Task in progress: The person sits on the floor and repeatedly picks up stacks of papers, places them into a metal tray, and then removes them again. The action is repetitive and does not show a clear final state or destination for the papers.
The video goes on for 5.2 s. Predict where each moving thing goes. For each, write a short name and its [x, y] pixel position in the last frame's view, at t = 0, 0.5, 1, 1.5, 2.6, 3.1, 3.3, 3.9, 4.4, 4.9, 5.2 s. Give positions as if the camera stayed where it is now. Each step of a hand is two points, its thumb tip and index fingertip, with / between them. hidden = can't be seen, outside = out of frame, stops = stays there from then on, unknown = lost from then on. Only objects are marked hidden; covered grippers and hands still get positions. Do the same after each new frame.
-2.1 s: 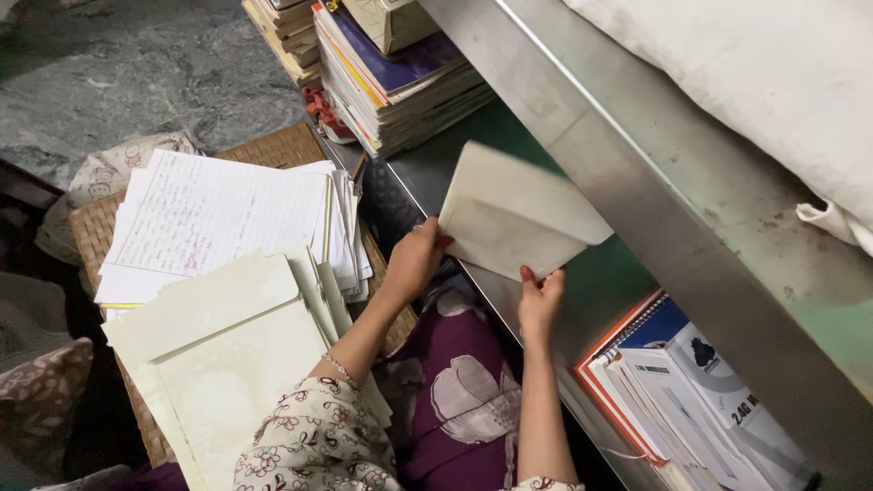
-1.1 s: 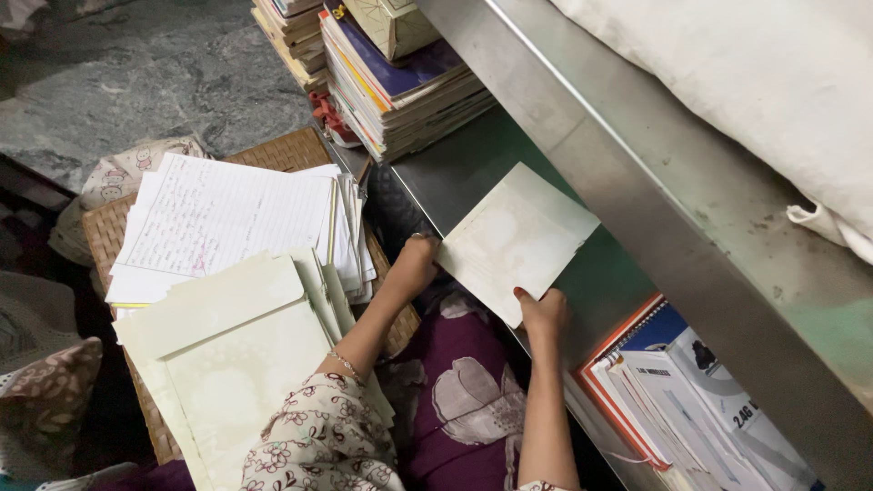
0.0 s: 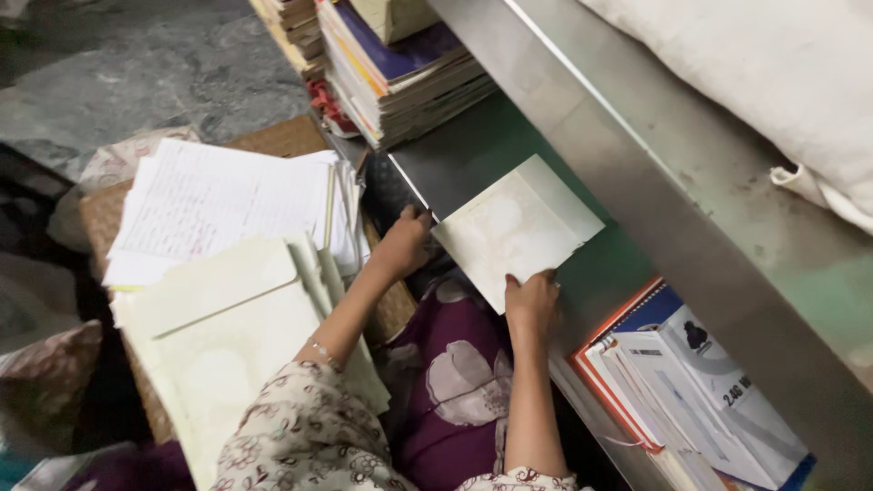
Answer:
cream envelope: [518, 232] [526, 252] [526, 252] [526, 252] hidden hidden hidden hidden hidden hidden hidden
cream envelope: [229, 348] [237, 362] [254, 341] [363, 279] [532, 232] [532, 227] [530, 225] [532, 229] stops
cream envelope: hidden hidden hidden [244, 359] [244, 359] [244, 359] [244, 359] [244, 359] [244, 359] [276, 358] [264, 341]
left hand: [426, 247]/[435, 211] [224, 426]/[166, 414] [232, 440]/[171, 421] [328, 395]/[283, 323] [460, 256]/[476, 228] [450, 250]/[467, 234] [448, 246]/[465, 235] [452, 238]/[471, 223] [350, 320]/[330, 267] [267, 428]/[216, 429] [279, 397]/[207, 392]
right hand: [510, 279]/[542, 282] [269, 378]/[329, 323] [305, 364]/[340, 340] [391, 347]/[432, 302] [499, 306]/[543, 275] [520, 311]/[536, 275] [522, 310]/[538, 275] [499, 312]/[533, 283] [423, 313]/[443, 286] [323, 376]/[365, 344] [338, 351]/[364, 322]

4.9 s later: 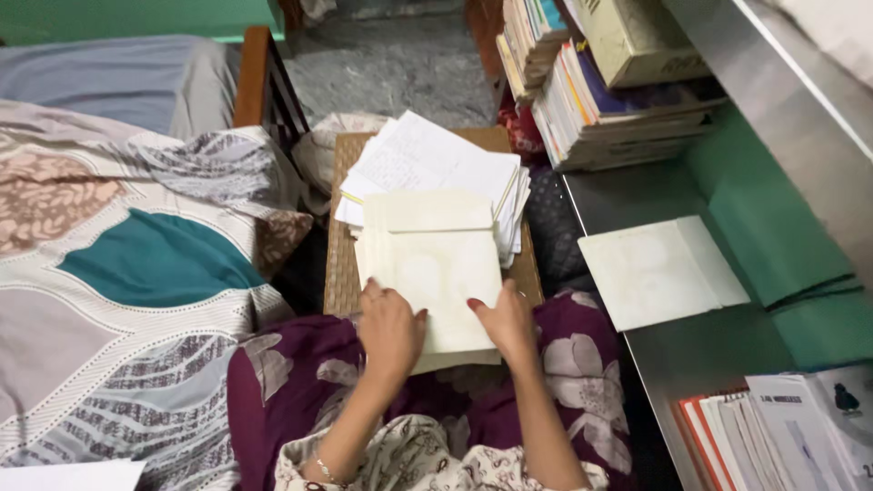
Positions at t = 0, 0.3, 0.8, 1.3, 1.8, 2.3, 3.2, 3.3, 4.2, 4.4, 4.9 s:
cream envelope: [439, 273] [440, 254] [445, 227] [555, 208] [661, 257] [659, 261] [662, 260] [664, 259] [666, 252] [668, 243] [666, 266]
cream envelope: hidden hidden [405, 247] [405, 247] [405, 247] [405, 247] [405, 247] [405, 247] [405, 247] [405, 247] [430, 250]
left hand: [424, 315]/[391, 300] [441, 297]/[392, 273] [417, 275]/[395, 258] [517, 264]/[488, 224] [591, 235]/[603, 213] [591, 236]/[600, 225] [579, 238]/[590, 233] [580, 239]/[588, 233] [577, 236]/[585, 224] [558, 241]/[559, 200] [409, 314]/[376, 292]
right hand: [468, 300]/[504, 291] [493, 281]/[519, 268] [504, 268]/[517, 249] [563, 271]/[579, 262] [636, 304]/[656, 307] [631, 302]/[643, 316] [640, 302]/[645, 316] [639, 302]/[646, 314] [633, 299]/[654, 311] [640, 284]/[672, 292] [459, 294]/[497, 279]

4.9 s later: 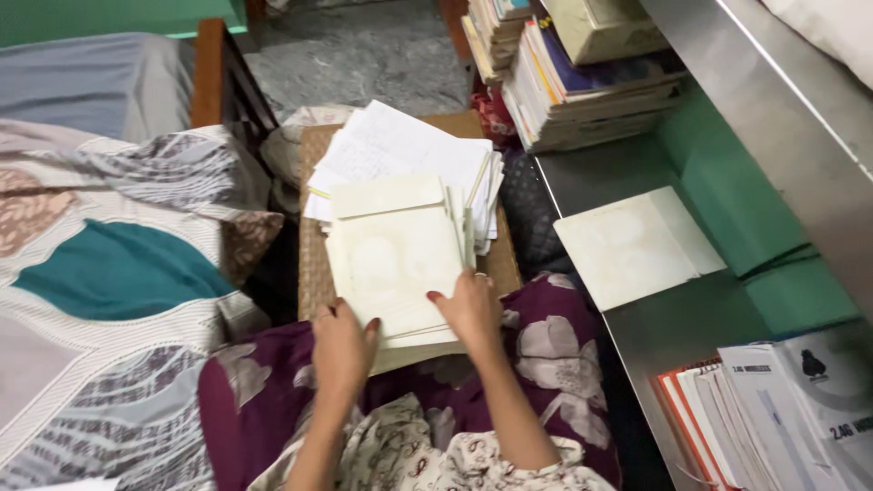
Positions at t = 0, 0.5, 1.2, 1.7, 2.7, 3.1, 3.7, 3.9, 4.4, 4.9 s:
cream envelope: [397, 255] [403, 242] [427, 227] [625, 204] [622, 242] [622, 239] [638, 247] stops
cream envelope: hidden hidden [403, 252] [403, 252] [403, 252] [403, 252] [403, 252] [396, 263] [387, 239] [409, 217]
left hand: [378, 323]/[342, 304] [368, 303]/[341, 306] [359, 283]/[346, 283] [540, 215]/[535, 201] [580, 221]/[573, 210] [576, 221]/[569, 209] [420, 256]/[401, 239] [371, 301]/[348, 296] [364, 294]/[328, 270] [363, 285]/[338, 264]
right hand: [427, 297]/[465, 278] [444, 274]/[458, 255] [459, 274]/[466, 256] [599, 275]/[605, 274] [620, 283]/[633, 290] [615, 285]/[633, 286] [449, 274]/[479, 262] [418, 290]/[462, 264] [444, 277]/[459, 252] [446, 276]/[457, 254]

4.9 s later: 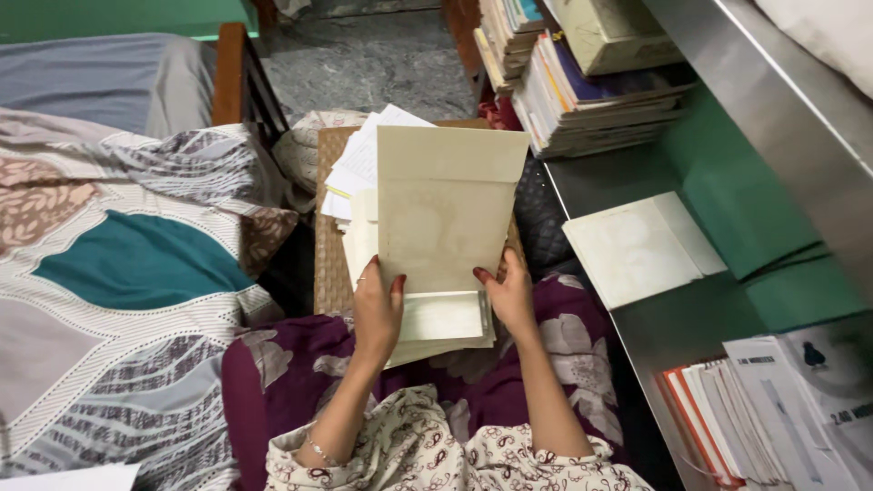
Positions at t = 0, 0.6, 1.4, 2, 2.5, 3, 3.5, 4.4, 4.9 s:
cream envelope: [443, 211] [623, 212] [632, 242] [637, 242] [637, 236] [646, 244] stops
cream envelope: [439, 316] [439, 316] [439, 316] [439, 316] [439, 316] [439, 316] [419, 262] [425, 259] [506, 222]
left hand: [399, 275]/[376, 255] [528, 239]/[539, 211] [575, 226]/[582, 212] [571, 225]/[584, 212] [564, 222]/[576, 207] [419, 282]/[395, 254] [412, 319]/[382, 300] [424, 313]/[386, 291] [477, 290]/[428, 243]
right hand: [476, 269]/[487, 249] [619, 286]/[630, 293] [631, 286]/[634, 297] [632, 289]/[645, 288] [633, 271]/[658, 273] [452, 287]/[486, 267] [449, 290]/[474, 278] [461, 274]/[478, 261] [547, 254]/[552, 244]

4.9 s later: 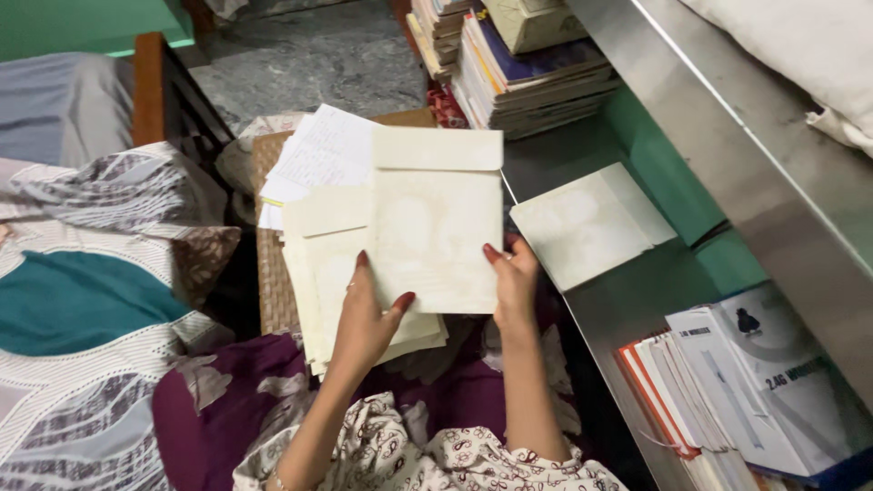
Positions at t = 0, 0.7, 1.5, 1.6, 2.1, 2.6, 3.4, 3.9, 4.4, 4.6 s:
cream envelope: [435, 221] [587, 216] [579, 221] [581, 223] [578, 224] [578, 223] [595, 225] stops
cream envelope: [341, 280] [341, 280] [341, 280] [341, 280] [341, 280] [341, 280] [341, 280] [366, 271] [377, 246] [377, 234]
left hand: [412, 294]/[358, 251] [541, 210]/[523, 192] [545, 207]/[529, 193] [543, 207]/[529, 195] [517, 224]/[521, 193] [521, 221]/[524, 193] [490, 209]/[476, 186] [347, 309]/[318, 294] [349, 300]/[300, 279] [332, 288]/[289, 268]
right hand: [486, 248]/[491, 237] [605, 257]/[614, 256] [593, 259]/[604, 258] [595, 261]/[606, 258] [594, 259]/[602, 262] [594, 259]/[597, 266] [560, 223]/[577, 220] [390, 278]/[429, 252] [419, 265]/[428, 245] [422, 267]/[430, 245]

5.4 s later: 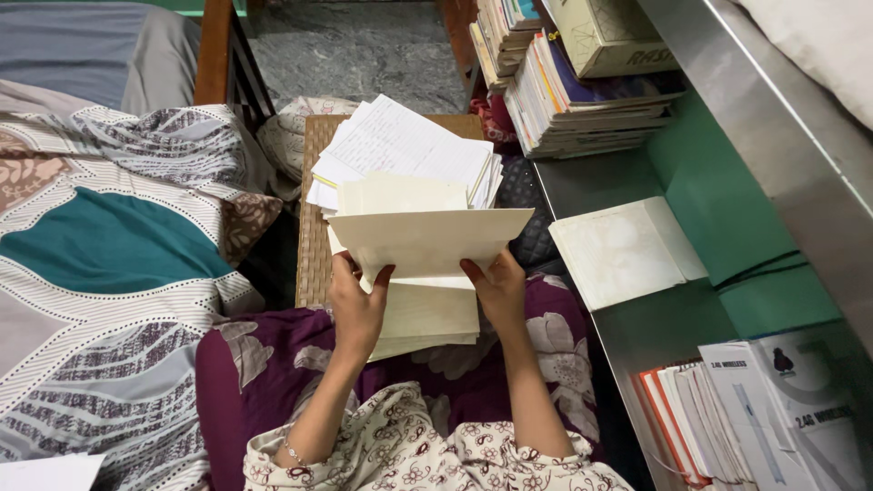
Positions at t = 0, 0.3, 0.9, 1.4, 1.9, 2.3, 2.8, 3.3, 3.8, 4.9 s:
cream envelope: [428, 243] [432, 245] [434, 226] [499, 183] [609, 222] [605, 241] [608, 245] [586, 231] [583, 212] [613, 242]
left hand: [392, 266]/[363, 258] [391, 264]/[360, 259] [388, 265]/[366, 254] [454, 242]/[425, 215] [563, 221]/[547, 205] [581, 224]/[564, 204] [595, 223]/[565, 207] [571, 223]/[537, 232] [550, 229]/[547, 218] [557, 222]/[555, 220]
right hand: [462, 263]/[470, 244] [465, 261]/[475, 244] [465, 263]/[470, 251] [530, 256]/[531, 243] [605, 278]/[607, 277] [607, 276]/[606, 288] [608, 267]/[611, 288] [606, 259]/[602, 276] [608, 254]/[623, 248] [611, 282]/[616, 281]

